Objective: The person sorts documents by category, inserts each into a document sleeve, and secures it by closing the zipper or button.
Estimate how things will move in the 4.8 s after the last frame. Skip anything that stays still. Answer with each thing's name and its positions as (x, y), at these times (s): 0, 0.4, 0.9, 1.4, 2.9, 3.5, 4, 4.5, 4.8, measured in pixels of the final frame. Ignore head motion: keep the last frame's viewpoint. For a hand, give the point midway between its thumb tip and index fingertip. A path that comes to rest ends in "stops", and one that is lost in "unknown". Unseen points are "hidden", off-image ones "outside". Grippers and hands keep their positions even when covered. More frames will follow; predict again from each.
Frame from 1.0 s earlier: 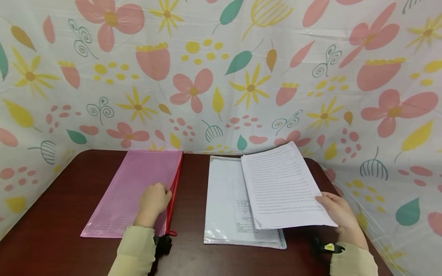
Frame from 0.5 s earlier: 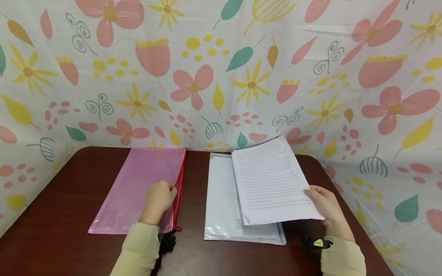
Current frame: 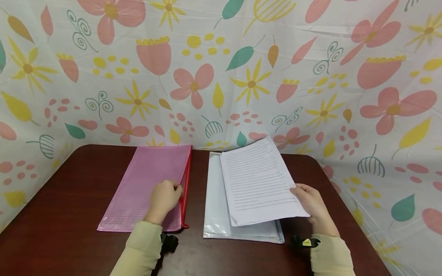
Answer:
pink zippered document sleeve: (149, 186) (157, 186) (165, 186) stops
white printed text document: (259, 182) (249, 181) (243, 183) (241, 185) (230, 180) (224, 190) (222, 186) (219, 190) (219, 190)
left hand: (186, 191) (193, 191) (200, 190) (201, 189) (202, 191) stops
right hand: (297, 187) (288, 186) (282, 186) (279, 188) (265, 187) (257, 196) (254, 195) (251, 198) (253, 193)

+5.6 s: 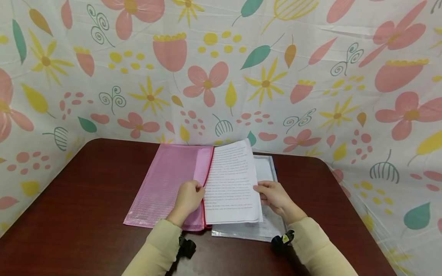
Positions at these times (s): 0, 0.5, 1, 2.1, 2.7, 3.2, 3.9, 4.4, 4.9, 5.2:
pink zippered document sleeve: (174, 184) (174, 184) (175, 184) (177, 183) (178, 183) (179, 182) (179, 182) (181, 181) stops
white printed text document: (228, 183) (224, 183) (220, 183) (210, 180) (208, 180) (204, 180) (200, 180) (196, 180) (191, 180) (188, 179)
right hand: (260, 186) (255, 185) (252, 184) (245, 183) (245, 181) (241, 180) (237, 179) (234, 181) (230, 181) (226, 181)

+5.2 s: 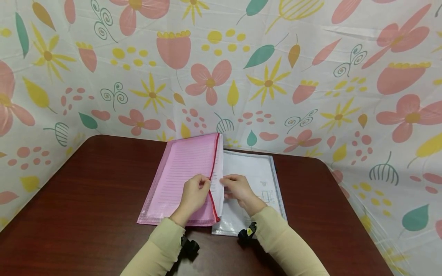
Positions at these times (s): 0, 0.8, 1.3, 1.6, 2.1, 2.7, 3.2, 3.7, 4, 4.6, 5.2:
white printed text document: (189, 177) (186, 177) (184, 178) (185, 178) (179, 182) stops
left hand: (217, 182) (217, 182) (217, 183) (216, 182) (217, 192) (218, 208) stops
right hand: (227, 180) (223, 180) (226, 178) (223, 191) (217, 220) (225, 229) (224, 226) (223, 221) (222, 218) (222, 212) (222, 203)

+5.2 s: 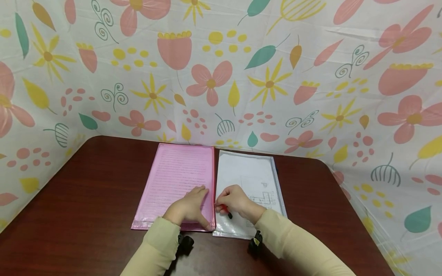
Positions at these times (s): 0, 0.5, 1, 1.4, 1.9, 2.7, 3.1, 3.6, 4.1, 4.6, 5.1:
pink zippered document sleeve: (178, 185) (179, 185) (178, 184) (178, 184) (178, 184) (184, 187) stops
white printed text document: (179, 182) (179, 182) (179, 182) (179, 182) (179, 182) (185, 184) stops
right hand: (223, 204) (223, 199) (223, 193) (223, 189) (223, 184) (227, 179) (232, 177) (233, 172) (230, 168) (231, 159) (231, 148)

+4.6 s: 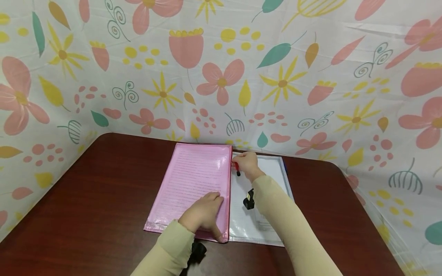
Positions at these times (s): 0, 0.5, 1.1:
right hand: (240, 159) (240, 148) (242, 148)

